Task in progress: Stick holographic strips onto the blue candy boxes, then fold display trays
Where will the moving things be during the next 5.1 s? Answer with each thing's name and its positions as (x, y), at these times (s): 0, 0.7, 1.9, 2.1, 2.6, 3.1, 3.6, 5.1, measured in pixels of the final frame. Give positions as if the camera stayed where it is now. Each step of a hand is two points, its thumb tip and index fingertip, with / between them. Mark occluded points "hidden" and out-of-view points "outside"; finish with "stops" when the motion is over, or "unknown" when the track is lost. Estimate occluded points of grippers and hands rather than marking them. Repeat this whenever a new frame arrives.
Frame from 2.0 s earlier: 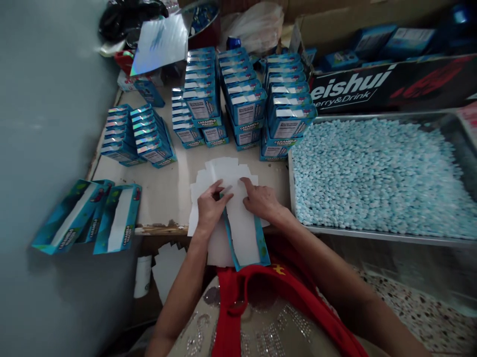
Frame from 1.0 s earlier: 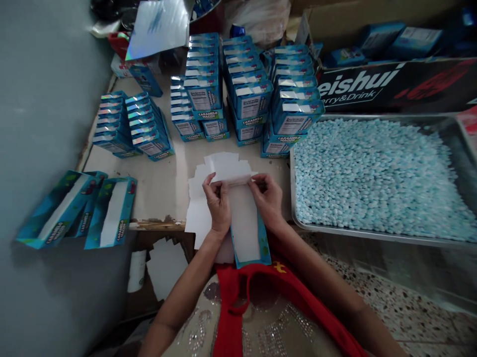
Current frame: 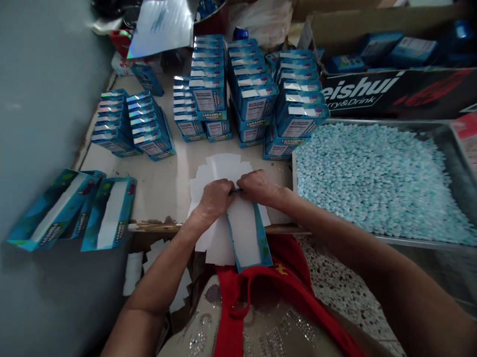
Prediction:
blue cardboard display tray: (247, 228) (227, 196) (24, 181) (36, 186) stops
stack of white die-cut cardboard blanks: (219, 206) (219, 206) (219, 206) (219, 206) (225, 215) (206, 218) stops
left hand: (231, 193)/(233, 194) (229, 230)/(230, 221) (36, 212)/(34, 201) (153, 192)/(139, 176) (213, 194)/(206, 164) (211, 186)/(203, 160) (183, 169)/(180, 171) (193, 201)/(202, 188)
right hand: (243, 190)/(242, 191) (262, 186)/(261, 178) (239, 210)/(235, 206) (248, 206)/(245, 194) (234, 184)/(234, 158) (234, 156)/(235, 157) (239, 180)/(247, 159) (254, 189)/(251, 167)

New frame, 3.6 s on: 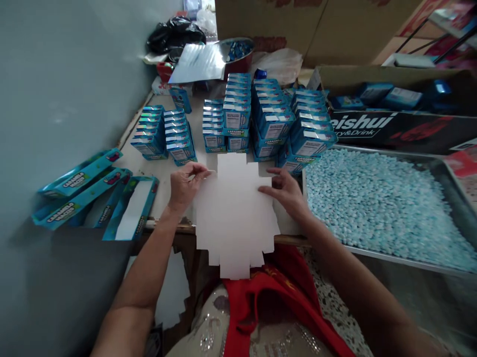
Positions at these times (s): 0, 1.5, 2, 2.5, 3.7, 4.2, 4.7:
blue display tray blank with white inside: (236, 214) (242, 218) (250, 213) (253, 227) (254, 233) (249, 222) (244, 211)
left hand: (211, 171)/(207, 172) (215, 200)/(221, 191) (226, 200)/(229, 174) unknown
right hand: (258, 185)/(266, 168) (272, 194)/(268, 176) (263, 181)/(256, 169) (259, 190)/(250, 188) (251, 197)/(249, 188) unknown

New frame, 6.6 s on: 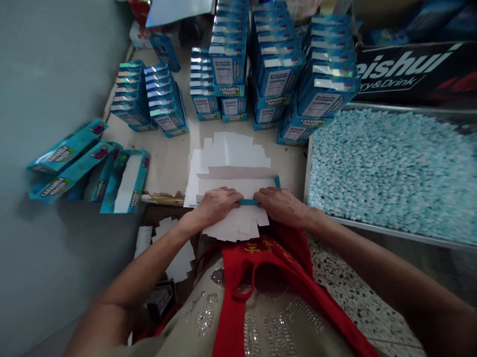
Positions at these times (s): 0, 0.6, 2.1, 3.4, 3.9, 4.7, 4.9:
blue display tray blank with white inside: (238, 187) (227, 175) (232, 191) (244, 205) stops
left hand: (238, 204)/(239, 202) (224, 161)/(227, 168) (223, 210)/(215, 208) (224, 166)/(226, 169) (232, 183)/(234, 175) (245, 173)/(241, 166) (242, 169)/(239, 169)
right hand: (262, 205)/(258, 204) (248, 190)/(238, 189) (249, 205)/(244, 209) (249, 174)/(237, 167) (259, 175)/(255, 164) (257, 171)/(251, 172) (257, 172)/(248, 165)

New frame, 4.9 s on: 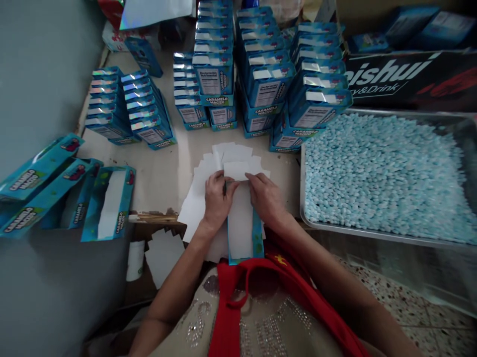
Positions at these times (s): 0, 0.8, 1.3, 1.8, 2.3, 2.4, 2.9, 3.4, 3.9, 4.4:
blue display tray blank with white inside: (244, 218) (245, 221) (248, 225) (249, 223) (234, 210) (233, 197) (227, 189) (236, 195) (117, 174) (11, 172)
blue display tray blank with white inside: hidden hidden hidden hidden hidden hidden hidden hidden (227, 221) (231, 199)
stack of white die-cut cardboard blanks: (215, 201) (215, 201) (215, 201) (215, 201) (215, 201) (215, 201) (215, 201) (215, 201) (215, 201) (222, 213)
left hand: (238, 183)/(235, 182) (228, 181)/(228, 179) (236, 188)/(236, 184) (231, 185)/(237, 188) (237, 171)/(243, 175) (244, 175)/(245, 172) (239, 208)/(232, 205) (226, 220)/(232, 214) (108, 204)/(121, 187) (203, 179)/(195, 155)
right hand: (254, 184)/(244, 176) (255, 189)/(253, 161) (251, 193)/(243, 181) (251, 192)/(245, 186) (254, 175)/(252, 174) (261, 175)/(259, 171) (244, 196)/(246, 195) (246, 213)/(245, 213) (256, 201)/(255, 192) (248, 190)/(258, 167)

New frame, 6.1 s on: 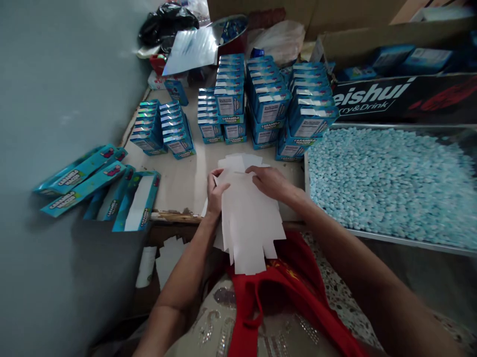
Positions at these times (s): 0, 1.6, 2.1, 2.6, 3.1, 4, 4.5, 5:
blue display tray blank with white inside: (250, 216) (252, 215) (252, 215) (238, 197) (233, 189) (235, 197) (239, 202) (237, 194)
left hand: (228, 185)/(225, 170) (231, 182)/(230, 178) (231, 178)/(232, 181) (234, 177)/(233, 168) (242, 203)/(237, 207) (243, 211)/(233, 208) (240, 219)/(235, 215) (229, 181)/(229, 187)

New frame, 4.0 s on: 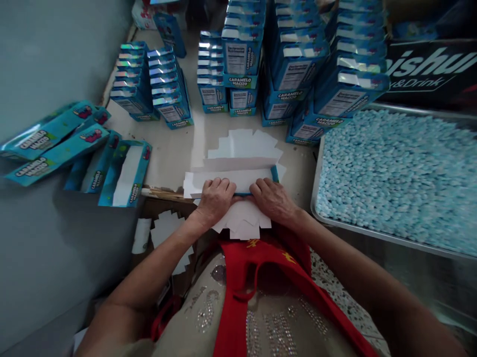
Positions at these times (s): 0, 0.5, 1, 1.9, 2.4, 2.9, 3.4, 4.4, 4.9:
blue display tray blank with white inside: (234, 178) (239, 184) (237, 177) (239, 186) (242, 187) (241, 194) (252, 200) (254, 201) (256, 202)
left hand: (242, 195)/(232, 191) (238, 203)/(232, 199) (230, 161)/(229, 168) (231, 198)/(226, 191) (232, 202)/(222, 203) (240, 160)/(231, 146) (235, 172)/(241, 160) (247, 166)/(243, 160) (244, 163)/(247, 167)
right hand: (249, 196)/(254, 194) (260, 210)/(258, 207) (274, 180)/(260, 188) (239, 203)/(238, 191) (239, 202)/(245, 197) (264, 187)/(255, 189) (266, 176)/(267, 157) (261, 177)/(254, 153) (269, 172)/(264, 169)

